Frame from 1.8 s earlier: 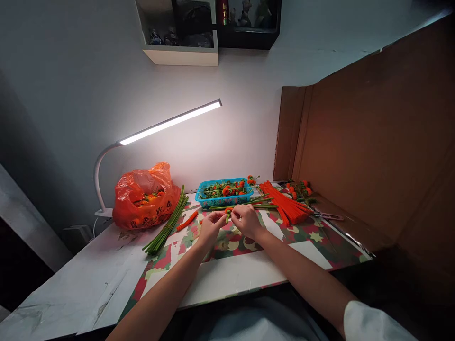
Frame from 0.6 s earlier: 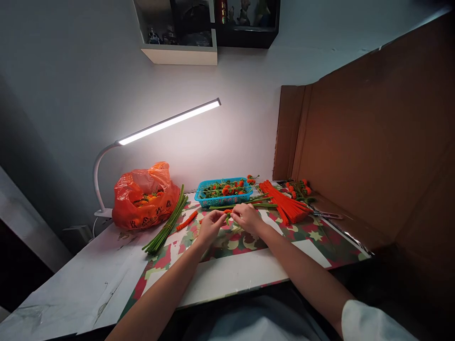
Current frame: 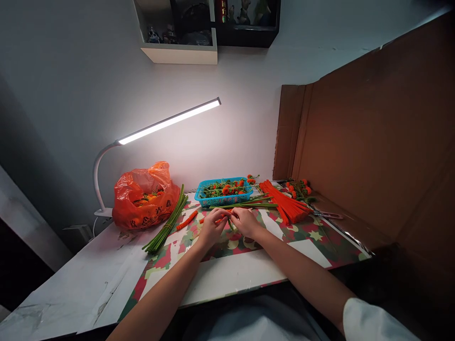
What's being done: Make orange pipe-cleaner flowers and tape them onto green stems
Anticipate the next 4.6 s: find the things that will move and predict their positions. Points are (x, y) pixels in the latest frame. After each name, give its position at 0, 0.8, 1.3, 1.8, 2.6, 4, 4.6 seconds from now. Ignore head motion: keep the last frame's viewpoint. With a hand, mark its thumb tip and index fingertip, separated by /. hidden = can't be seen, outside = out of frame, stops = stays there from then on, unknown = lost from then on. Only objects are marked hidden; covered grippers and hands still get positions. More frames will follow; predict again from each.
left hand: (228, 217)/(230, 215) (226, 215)/(227, 216) (226, 215)/(226, 216) (227, 216)/(227, 217) (227, 215)/(227, 217) (232, 223)/(229, 226) (228, 215)/(226, 218)
right hand: (230, 215)/(232, 221) (228, 216)/(229, 217) (228, 216)/(230, 219) (229, 217)/(232, 223) (228, 218)/(230, 220) (231, 229)/(232, 231) (230, 222)/(230, 221)

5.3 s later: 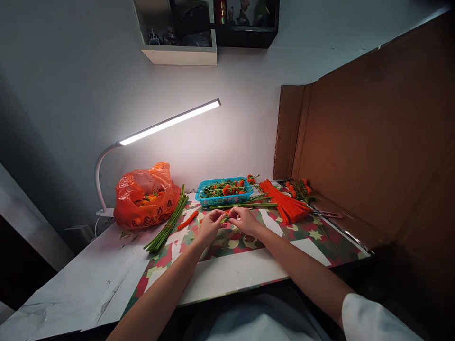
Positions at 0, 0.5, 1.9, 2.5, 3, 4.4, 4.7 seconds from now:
right hand: (229, 219)/(229, 220) (227, 217)/(230, 219) (229, 214)/(232, 213) (231, 208)/(233, 214) (230, 217)/(234, 223) (227, 215)/(228, 215) (229, 213)/(225, 213)

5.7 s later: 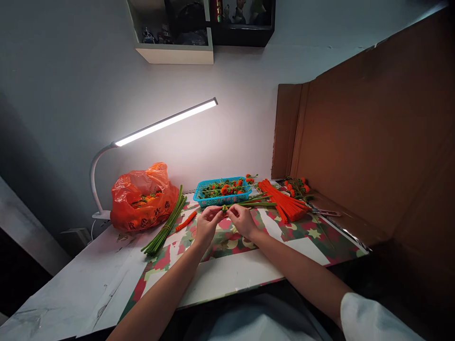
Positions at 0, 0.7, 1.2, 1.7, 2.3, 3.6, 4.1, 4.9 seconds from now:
orange pipe-cleaner flower with green stem: (225, 210) (229, 213) (226, 211) (225, 211) (226, 214) (227, 212) (225, 211) (229, 221)
left hand: (223, 212)/(222, 209) (227, 215)/(228, 214) (223, 211)/(224, 209) (222, 212)/(223, 208) (226, 216)/(227, 212) (227, 214)/(227, 206) (225, 214)/(223, 205) (232, 227)/(233, 217)
right hand: (228, 211)/(229, 216) (229, 215)/(231, 220) (229, 212)/(231, 220) (228, 214)/(230, 219) (228, 217)/(229, 222) (228, 213)/(232, 219) (228, 211)/(228, 214) (227, 222)/(223, 221)

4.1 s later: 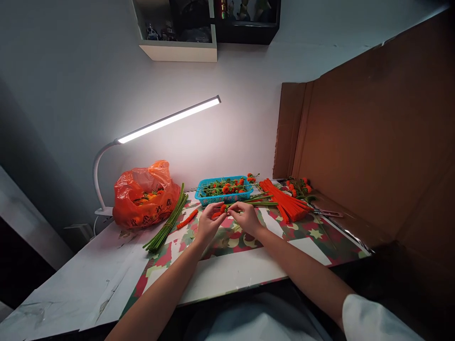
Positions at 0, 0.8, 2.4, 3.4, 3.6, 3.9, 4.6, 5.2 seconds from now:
orange pipe-cleaner flower with green stem: (227, 209) (230, 220) (224, 216) (225, 214) (228, 215) stops
left hand: (227, 213)/(224, 204) (233, 226)/(235, 216) (222, 209)/(222, 217) (224, 217)/(224, 211) (225, 216)/(227, 213) (229, 218)/(229, 213) (233, 220)/(232, 214) (231, 216)/(230, 217)
right hand: (229, 210)/(230, 212) (229, 221)/(225, 219) (225, 213)/(225, 214) (228, 213)/(229, 214) (230, 214)/(230, 215) (230, 217)/(229, 217) stops

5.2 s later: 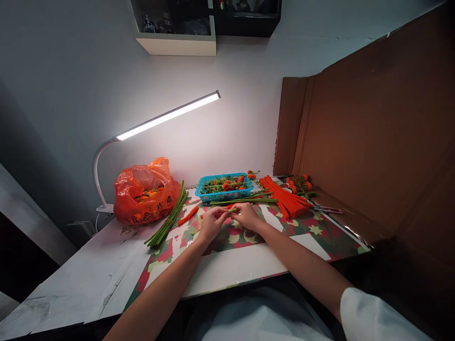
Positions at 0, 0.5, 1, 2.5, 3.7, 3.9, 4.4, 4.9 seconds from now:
left hand: (231, 212)/(230, 213) (230, 213)/(228, 216) (228, 215)/(226, 219) (227, 215)/(226, 216) (230, 217)/(227, 218) (228, 219)/(225, 223) (229, 216)/(226, 220) (225, 209)/(226, 215)

